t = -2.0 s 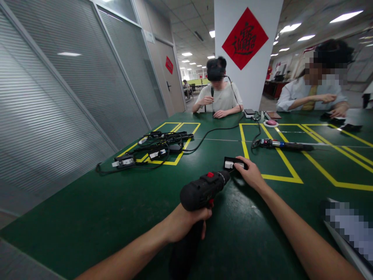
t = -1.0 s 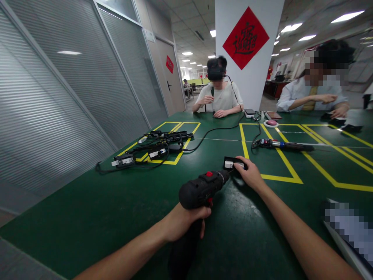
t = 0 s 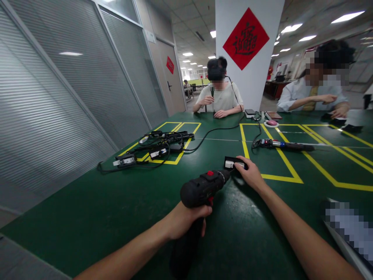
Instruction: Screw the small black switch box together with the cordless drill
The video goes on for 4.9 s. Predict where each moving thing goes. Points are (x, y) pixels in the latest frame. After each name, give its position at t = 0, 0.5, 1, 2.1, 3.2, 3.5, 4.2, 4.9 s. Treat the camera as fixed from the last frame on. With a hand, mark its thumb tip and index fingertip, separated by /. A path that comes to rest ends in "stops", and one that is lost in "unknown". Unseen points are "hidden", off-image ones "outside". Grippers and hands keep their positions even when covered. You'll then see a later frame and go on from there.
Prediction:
black cordless drill: (198, 199) (198, 199) (197, 199) (197, 199) (197, 199) (197, 199) (197, 200) (204, 206)
left hand: (212, 209)/(212, 210) (213, 210)/(212, 212) (213, 210)/(212, 212) (213, 210)/(212, 210) (213, 210)/(213, 210) (213, 210)/(212, 211) (213, 212)/(214, 209) (213, 225)/(214, 219)

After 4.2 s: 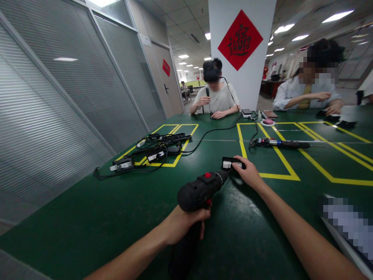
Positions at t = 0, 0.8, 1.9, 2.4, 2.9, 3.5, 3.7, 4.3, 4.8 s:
black cordless drill: (195, 201) (202, 208) (244, 239) (240, 239) stops
small black clamp: hidden hidden (232, 167) hidden hidden (180, 175) (173, 172) (157, 178) (146, 185)
left hand: (211, 213)/(212, 210) (211, 226)/(212, 220) (241, 258)/(239, 216) (236, 176)/(235, 162) (235, 174)/(235, 166) (184, 182)/(185, 174) (175, 179)/(178, 170) (161, 180)/(160, 177) (147, 187)/(148, 186)

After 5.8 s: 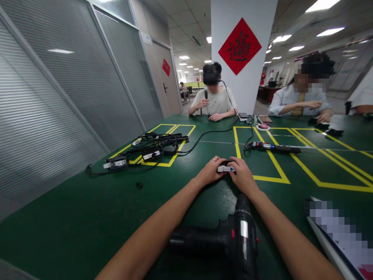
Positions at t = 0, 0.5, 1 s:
black switch box housing: (225, 164) (210, 159) (93, 197)
white switch module: (226, 169) (235, 159) (234, 160)
left hand: (226, 174)/(229, 160) (214, 166)/(210, 155) (101, 198)/(96, 191)
right hand: (231, 169)/(227, 166) (237, 163)/(238, 159) (237, 163)/(238, 159)

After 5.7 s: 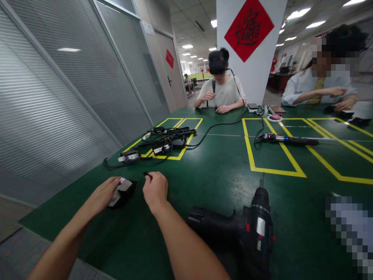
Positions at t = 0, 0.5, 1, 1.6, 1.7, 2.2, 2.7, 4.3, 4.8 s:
black switch box housing: (124, 194) (115, 199) (113, 199) hidden hidden hidden hidden hidden hidden
white switch module: (120, 191) (114, 194) (116, 190) (114, 192) (114, 193) (111, 195) stops
small black clamp: (147, 175) (117, 186) (114, 190) hidden hidden hidden hidden (113, 191) (113, 192)
left hand: (120, 178)/(123, 179) (110, 179)/(120, 181) (110, 190)/(112, 190) (113, 187)/(115, 187) (114, 187)/(116, 187) (109, 193)/(114, 190) (112, 192)/(116, 189) unknown
right hand: (147, 177)/(146, 176) (122, 189)/(119, 183) (115, 192)/(113, 188) (118, 190)/(115, 188) (117, 190)/(115, 188) (119, 192)/(116, 191) (121, 191)/(117, 190) (115, 195)/(115, 189) (116, 194)/(117, 190)

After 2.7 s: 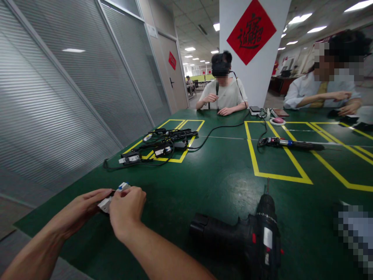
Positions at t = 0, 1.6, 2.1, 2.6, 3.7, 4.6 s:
black switch box housing: hidden hidden hidden hidden (211, 176) (234, 166)
white switch module: (112, 198) (111, 200) (110, 199) (112, 199) (211, 169) (239, 172)
right hand: (121, 194)/(117, 193) (115, 199)/(115, 193) (116, 198)/(117, 193) (122, 197)/(123, 195) unknown

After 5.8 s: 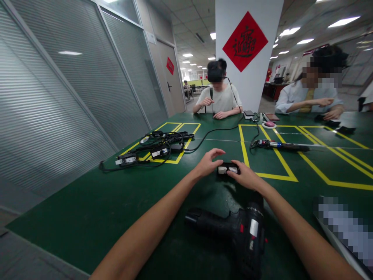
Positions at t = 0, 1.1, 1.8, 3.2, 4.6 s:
black cordless drill: (238, 228) (239, 228) (199, 181) (192, 187) (194, 192)
white switch module: (228, 170) (231, 167) (231, 168) (233, 167) (235, 166)
left hand: (224, 163)/(227, 155) (230, 250)/(233, 223) (210, 199)/(214, 180) (202, 197)/(207, 191) (202, 206)/(203, 204)
right hand: (228, 171)/(230, 161) (231, 170)/(234, 157) (264, 150)/(263, 145) (234, 168)/(239, 157) (235, 169)/(238, 158)

